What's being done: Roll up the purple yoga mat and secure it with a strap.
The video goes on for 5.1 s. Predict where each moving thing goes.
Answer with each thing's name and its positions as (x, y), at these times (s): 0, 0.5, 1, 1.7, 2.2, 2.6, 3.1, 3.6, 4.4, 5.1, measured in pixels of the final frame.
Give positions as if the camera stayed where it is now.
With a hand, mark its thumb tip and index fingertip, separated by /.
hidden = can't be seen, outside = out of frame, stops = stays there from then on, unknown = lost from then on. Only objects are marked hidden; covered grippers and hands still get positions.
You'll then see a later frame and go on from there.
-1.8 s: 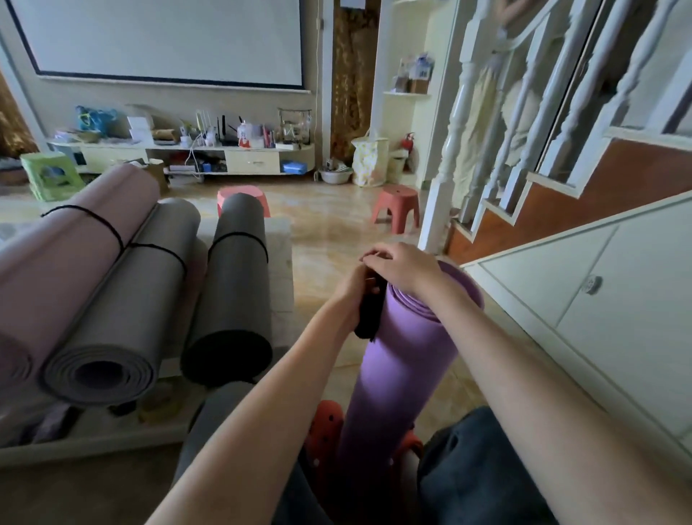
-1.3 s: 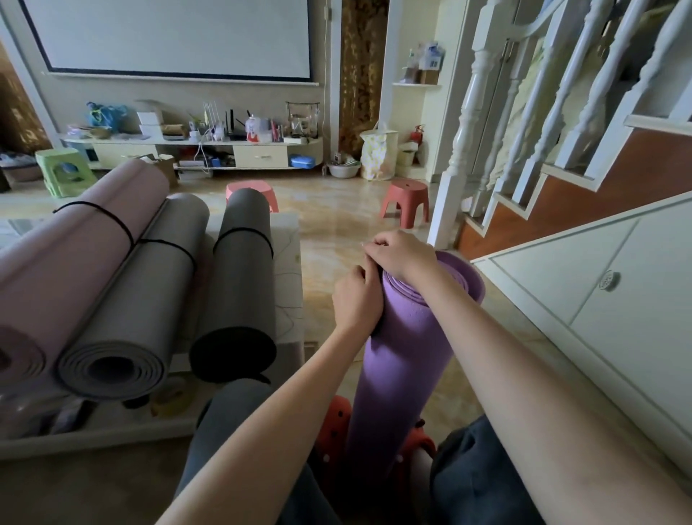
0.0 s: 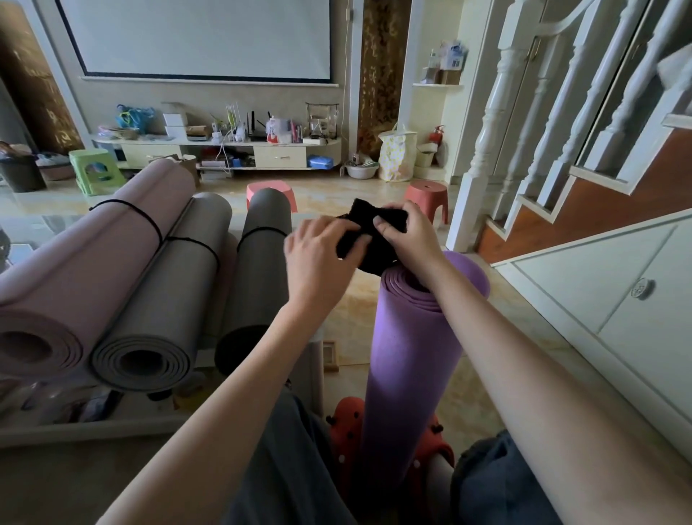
purple yoga mat: (409, 371) (409, 371) (409, 371) (409, 371) (409, 371) (409, 371) (409, 371) (409, 371) (409, 371) (396, 353)
wide black strap: (371, 236) (366, 233) (356, 240) (354, 249) (351, 243) (338, 265) (345, 247) (341, 272) (350, 309) (440, 336)
left hand: (363, 236)/(351, 226) (364, 246)/(356, 239) (344, 244)/(353, 248) (359, 255)/(351, 262) (345, 240)/(336, 255) (334, 240)/(336, 253) (323, 229)/(328, 248) (280, 296)/(284, 281) (319, 312)/(338, 296) (357, 365)/(369, 325)
right hand: (376, 219)/(382, 208) (366, 221)/(375, 208) (358, 243)/(361, 217) (363, 238)/(361, 224) (362, 230)/(362, 224) (347, 246)/(355, 243) (367, 214)/(374, 245) (392, 204)/(408, 202) (473, 294)/(480, 291) (412, 336)/(438, 335)

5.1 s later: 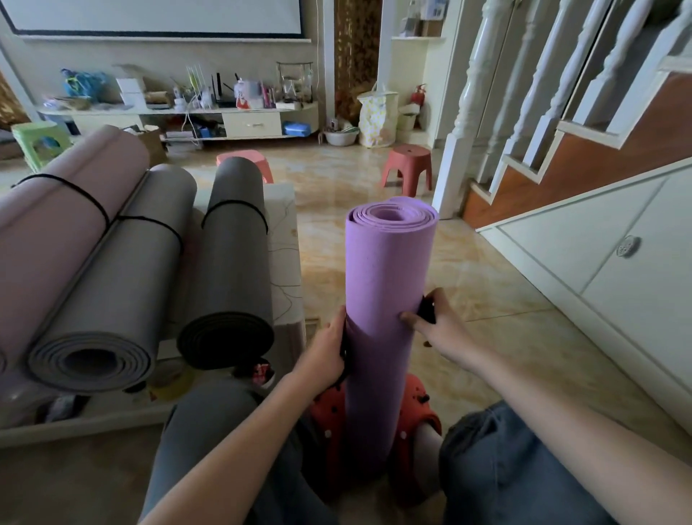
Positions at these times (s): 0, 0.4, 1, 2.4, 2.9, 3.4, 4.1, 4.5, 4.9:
purple yoga mat: (381, 330) (371, 312) (372, 318) (376, 267) (371, 266) (373, 292) (377, 293) (390, 289) (451, 228)
wide black strap: (426, 311) (345, 328) (356, 348) (383, 313) (376, 319) (378, 304) (380, 309) (388, 324) (434, 303)
left hand: (338, 347)/(350, 303) (347, 306)/(340, 303) (349, 321)/(343, 318) (394, 293)/(389, 297) (394, 293)/(394, 294) (376, 305)/(395, 266) (375, 305)/(361, 282) (381, 322)/(371, 271) (415, 298)/(413, 190)
right hand: (396, 312)/(424, 310) (388, 265)/(404, 269) (404, 300)/(401, 310) (379, 311)/(375, 310) unknown

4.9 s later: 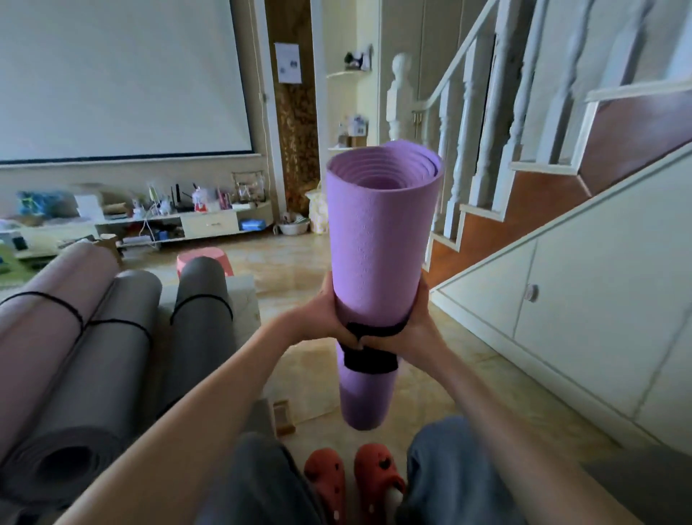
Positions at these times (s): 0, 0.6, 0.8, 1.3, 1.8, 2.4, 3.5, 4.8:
purple yoga mat: (375, 292) outside hidden outside (349, 330) (345, 372) (350, 392) outside
wide black strap: (371, 349) (657, 322) outside outside (339, 376) (347, 415) (350, 436) (625, 328)
left hand: (356, 347)/(346, 269) outside outside outside (347, 253)/(342, 263) (342, 287)/(334, 265) (341, 317)/(327, 289) outside
right hand: (361, 342)/(412, 265) (611, 297)/outside outside (665, 322)/outside (336, 370)/(377, 314) (375, 280)/(363, 285) (327, 275)/(335, 281) outside

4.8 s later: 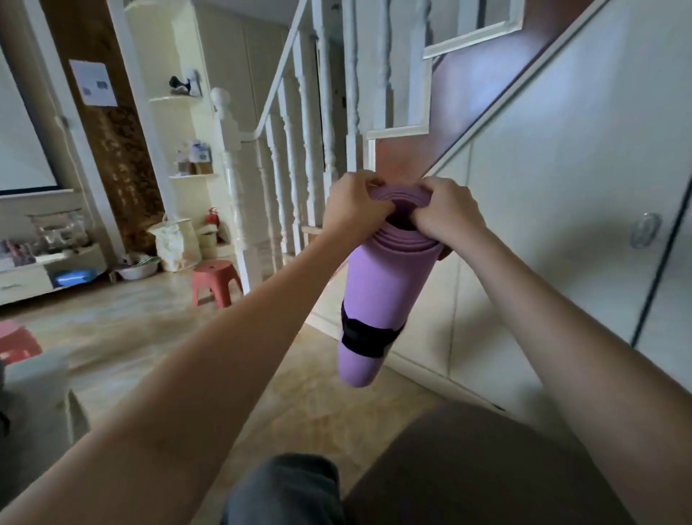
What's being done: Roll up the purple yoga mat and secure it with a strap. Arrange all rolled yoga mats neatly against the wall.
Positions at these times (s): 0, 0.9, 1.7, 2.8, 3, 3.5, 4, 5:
purple yoga mat: (378, 298) outside outside outside stops
wide black strap: (369, 336) outside outside hidden hidden hidden hidden hidden
light gray yoga mat: outside outside outside outside outside outside outside (110, 285)
dark green-gray yoga mat: outside outside outside outside outside outside outside (215, 343)
left hand: (385, 204)/(386, 185) outside outside (479, 338)/(489, 315) (299, 338)/(311, 316) outside outside (71, 258)/(60, 228)
right hand: (413, 210)/(408, 194) outside outside (491, 342)/(487, 319) (315, 335)/(311, 313) outside outside (240, 282)/(223, 258)

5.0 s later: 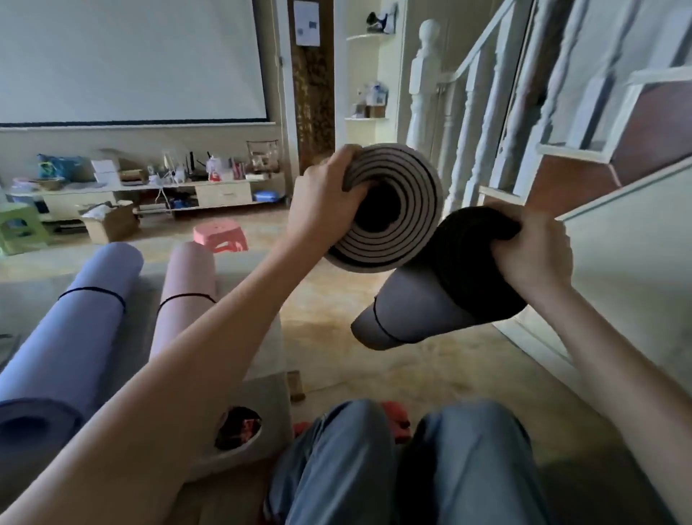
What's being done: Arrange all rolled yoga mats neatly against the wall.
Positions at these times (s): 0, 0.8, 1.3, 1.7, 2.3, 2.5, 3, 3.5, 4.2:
light gray yoga mat: (384, 211) outside outside outside outside outside outside stops
dark green-gray yoga mat: (438, 287) outside outside outside outside outside outside stops
pink yoga mat: (186, 298) (186, 298) (186, 298) (186, 298) (186, 298) (186, 298) (186, 298) (186, 298) (125, 317)
blue yoga mat: (70, 336) (70, 336) (70, 336) (70, 336) (70, 336) (70, 336) (70, 336) (70, 336) (51, 329)
left hand: (369, 180)/(362, 151) outside outside outside outside outside outside (239, 299)/(250, 296) (57, 399)/(79, 380)
right hand: (496, 236)/(480, 206) outside outside outside outside outside outside (269, 297)/(264, 275) (205, 400)/(177, 355)

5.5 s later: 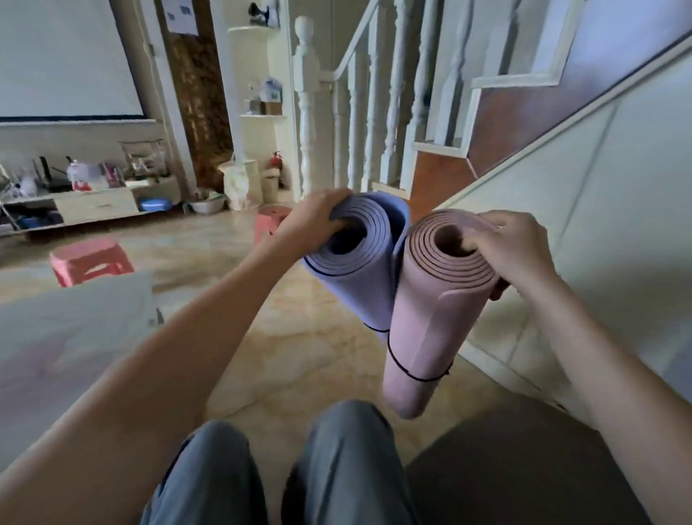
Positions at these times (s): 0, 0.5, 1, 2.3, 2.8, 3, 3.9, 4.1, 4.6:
pink yoga mat: (435, 314) (436, 311) (431, 236) outside outside outside outside hidden hidden
blue yoga mat: (360, 265) (396, 275) (389, 237) (642, 208) (670, 292) (666, 317) (689, 337) stops
left hand: (346, 222)/(344, 204) (397, 232)/(412, 221) (402, 206)/(416, 201) (682, 168)/outside (661, 254)/outside (666, 284)/outside outside outside outside
right hand: (462, 236)/(463, 229) (462, 265)/(456, 254) (453, 222)/(450, 207) outside outside outside outside outside unknown

